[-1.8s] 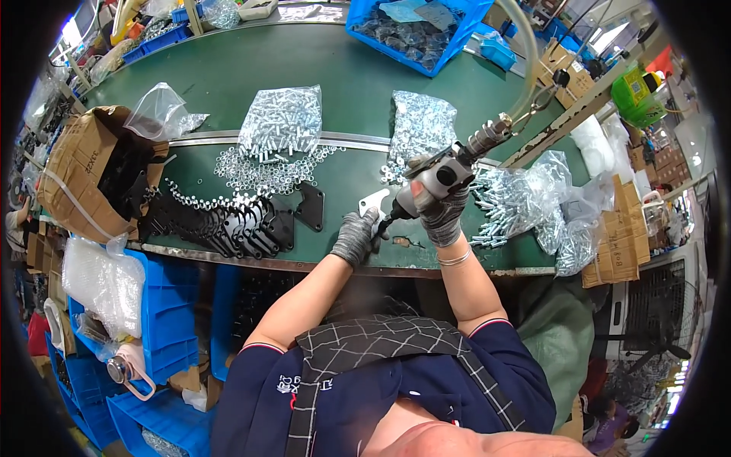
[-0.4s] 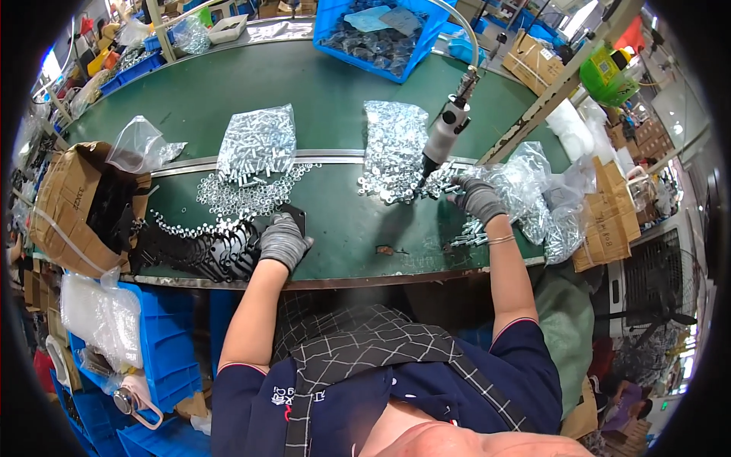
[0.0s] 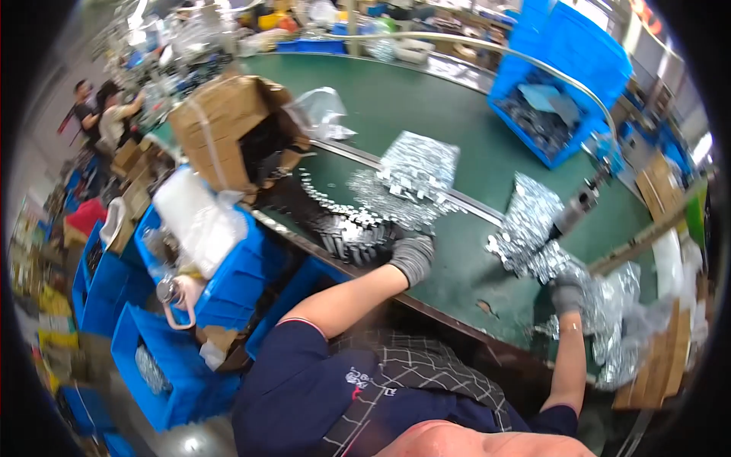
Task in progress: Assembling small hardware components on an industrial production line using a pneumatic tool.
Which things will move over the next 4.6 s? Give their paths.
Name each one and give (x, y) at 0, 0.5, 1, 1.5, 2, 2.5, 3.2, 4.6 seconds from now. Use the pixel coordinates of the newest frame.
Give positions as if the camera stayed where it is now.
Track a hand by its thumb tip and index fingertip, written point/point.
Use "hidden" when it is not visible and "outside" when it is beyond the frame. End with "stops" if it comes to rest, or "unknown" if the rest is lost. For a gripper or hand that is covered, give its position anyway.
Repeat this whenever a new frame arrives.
black metal bracket plate: hidden (440, 262) (466, 269) (467, 269) (475, 268) (473, 266) (472, 264) (468, 270)
left hand: (420, 257)/(419, 251) (451, 258)/(452, 271) (451, 270)/(462, 282) (462, 269)/(465, 281) (471, 268)/(472, 279) (472, 268)/(471, 278) (480, 272)/(479, 277) (479, 266)/(479, 277)
right hand: (554, 282)/(560, 274) (527, 296)/(529, 293) (471, 294)/(476, 291) (489, 282)/(494, 278) (489, 278)/(486, 273) (476, 283)/(476, 278) (473, 289)/(475, 279) (478, 284)/(483, 276)

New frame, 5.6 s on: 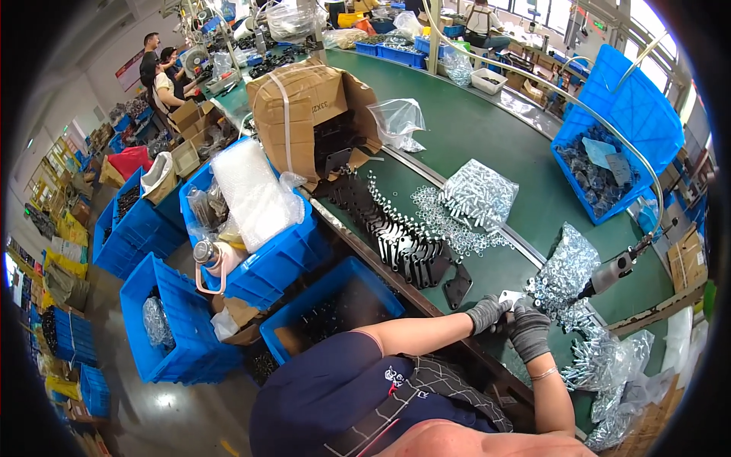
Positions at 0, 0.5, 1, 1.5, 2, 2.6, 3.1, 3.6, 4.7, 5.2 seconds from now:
pneumatic screwdriver: (610, 273) (610, 273) (610, 273) (610, 273) (609, 270) (590, 290) (568, 299) (597, 294) (611, 272) (611, 272)
black metal bracket plate: (508, 302) (509, 301) (508, 302) (506, 301) (506, 302) (506, 301) (505, 303) (459, 311) hidden hidden
black metal bracket plate: (457, 287) (457, 287) (457, 287) (457, 287) (457, 287) (457, 287) (457, 287) (457, 287) (464, 278) (494, 299)
left hand: (510, 301)/(508, 314) (512, 301)/(509, 317) (513, 302)/(510, 318) (509, 308)/(510, 316) (507, 302)/(505, 314) (509, 302)/(506, 313) (507, 302)/(505, 313) (456, 313)/(455, 317) (461, 291)/(458, 283) (490, 297)/(494, 310)
right hand: (508, 314)/(518, 314) (509, 323)/(516, 314) (507, 321)/(515, 315) (507, 321)/(512, 315) (589, 274)/(604, 263) (562, 291)/(580, 273) (539, 300)/(564, 283) (578, 293)/(595, 282) (579, 323)/(580, 318) (500, 323)/(503, 315)

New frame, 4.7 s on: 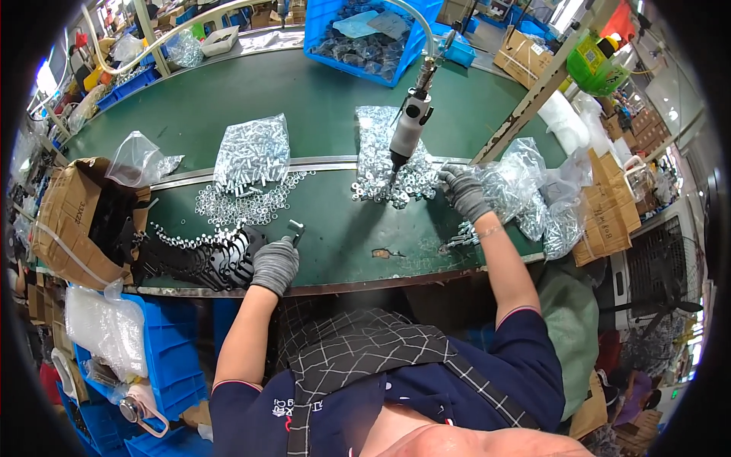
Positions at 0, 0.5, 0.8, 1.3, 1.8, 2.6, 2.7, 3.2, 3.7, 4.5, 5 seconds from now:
black metal bracket plate: (290, 240) (327, 238) (330, 237) (334, 242) (340, 245) (333, 238) (333, 237) (334, 230) (342, 226) stops
left hand: (299, 251)/(293, 246) (323, 237)/(339, 243) (323, 245)/(340, 244) (325, 248)/(343, 245) (331, 250)/(355, 253) (323, 247)/(342, 243) (323, 250)/(342, 244) (341, 230)/(349, 238) (349, 229)/(355, 236) stops
right hand: (439, 180)/(436, 176) (352, 251)/(349, 243) (351, 254)/(350, 247) (352, 260)/(351, 252) (361, 250)/(357, 251) (354, 261)/(353, 252) (354, 260)/(354, 252) (370, 214)/(378, 209) (367, 236)/(368, 232) (359, 236)/(356, 231) (370, 220)/(368, 206)

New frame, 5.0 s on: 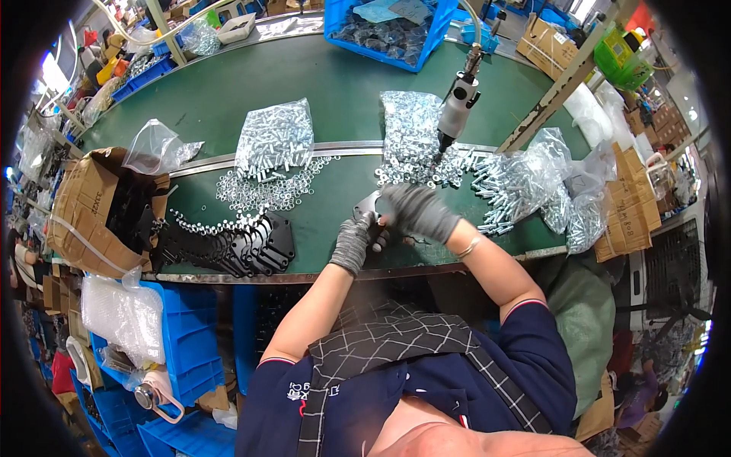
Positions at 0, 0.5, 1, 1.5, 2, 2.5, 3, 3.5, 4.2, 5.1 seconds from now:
pneumatic screwdriver: (457, 107) (450, 131) (423, 169) (413, 177) (446, 149) (450, 129) (457, 107) stops
black metal bracket plate: (367, 210) (368, 211) (369, 212) (372, 213) (328, 282) hidden hidden hidden hidden hidden
black metal bracket plate: hidden hidden (276, 235) (276, 235) (276, 235) (279, 223) (289, 213) (282, 191) (359, 227) (364, 214)
silver bolt: hidden hidden hidden hidden hidden hidden hidden (431, 207) (370, 244) hidden
left hand: (372, 212)/(378, 220) (373, 212)/(379, 221) (373, 212)/(380, 222) (374, 212)/(379, 220) (317, 283)/(321, 282) (293, 245)/(267, 219) (291, 231)/(279, 217) (285, 202)/(278, 199) (350, 238)/(367, 237) (366, 213)/(376, 222)
right hand: (396, 207)/(394, 192) (441, 127)/(438, 108) (400, 182)/(415, 148) (387, 190)/(399, 161) (435, 154)/(443, 134) (434, 150)/(453, 126) (480, 179)/(476, 172) (436, 209)/(438, 206) (383, 239)/(380, 239) (382, 186)/(381, 179)

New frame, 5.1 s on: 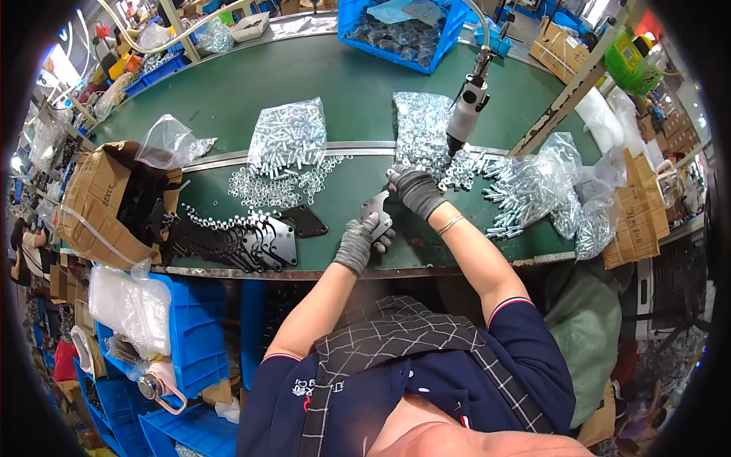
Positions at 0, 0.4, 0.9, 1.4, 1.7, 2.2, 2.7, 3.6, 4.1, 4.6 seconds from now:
pneumatic screwdriver: (467, 111) (467, 111) (467, 111) (467, 111) (467, 111) (467, 111) (467, 106) (408, 176) (403, 184) (465, 142)
black metal bracket plate: (375, 214) (375, 210) (374, 210) (373, 208) (372, 209) (374, 210) (375, 211) (376, 211) (378, 212) (277, 323)
left hand: (376, 213)/(387, 222) (379, 214)/(386, 222) (379, 215)/(385, 223) (379, 215)/(384, 224) (379, 213)/(383, 223) (378, 212)/(383, 219) (378, 211)/(387, 221) (380, 213)/(386, 220) (382, 213)/(386, 218) (293, 315)/(291, 313)
right hand: (394, 186)/(393, 179) (397, 227)/(386, 220) (390, 223)/(388, 221) (393, 226)/(389, 221) (390, 226)/(392, 220) (389, 231)/(389, 219) (452, 116)/(460, 100) (410, 186)/(414, 155) (406, 186)/(407, 159) (452, 148)/(473, 127)

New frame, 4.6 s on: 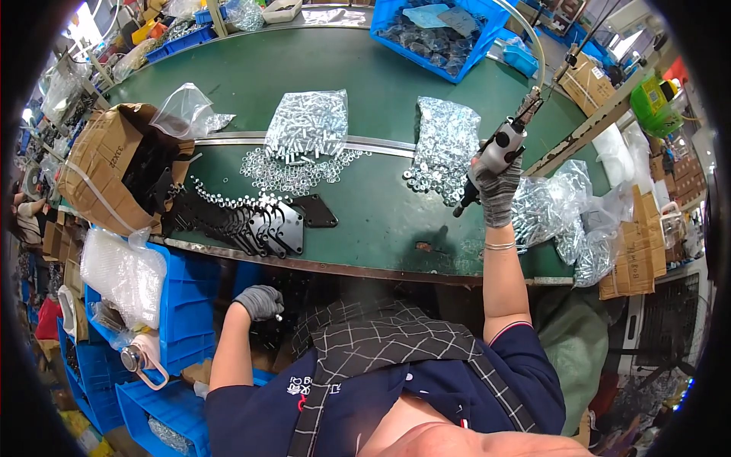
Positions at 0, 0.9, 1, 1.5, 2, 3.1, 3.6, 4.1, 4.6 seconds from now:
pneumatic screwdriver: (496, 157) (516, 124) stops
black metal bracket plate: (315, 211) (343, 227) (344, 224) (340, 219) (351, 218) (378, 226) (393, 214) stops
silver bolt: hidden hidden hidden (489, 204) hidden (388, 241) (403, 225) hidden hidden
left hand: (290, 304)/(288, 302) (352, 256)/(342, 219) (358, 247)/(334, 215) (338, 227)/(329, 220) (355, 216)/(364, 223) (375, 228)/(390, 238) (395, 209)/(399, 221) unknown
right hand: (473, 159)/(497, 142) (507, 212)/(505, 208) (506, 209)/(504, 206) (495, 209)/(497, 203) (490, 209)/(491, 205) (404, 240)/(401, 235) (448, 202)/(456, 198) (460, 211)/(463, 206) (420, 225)/(420, 218)

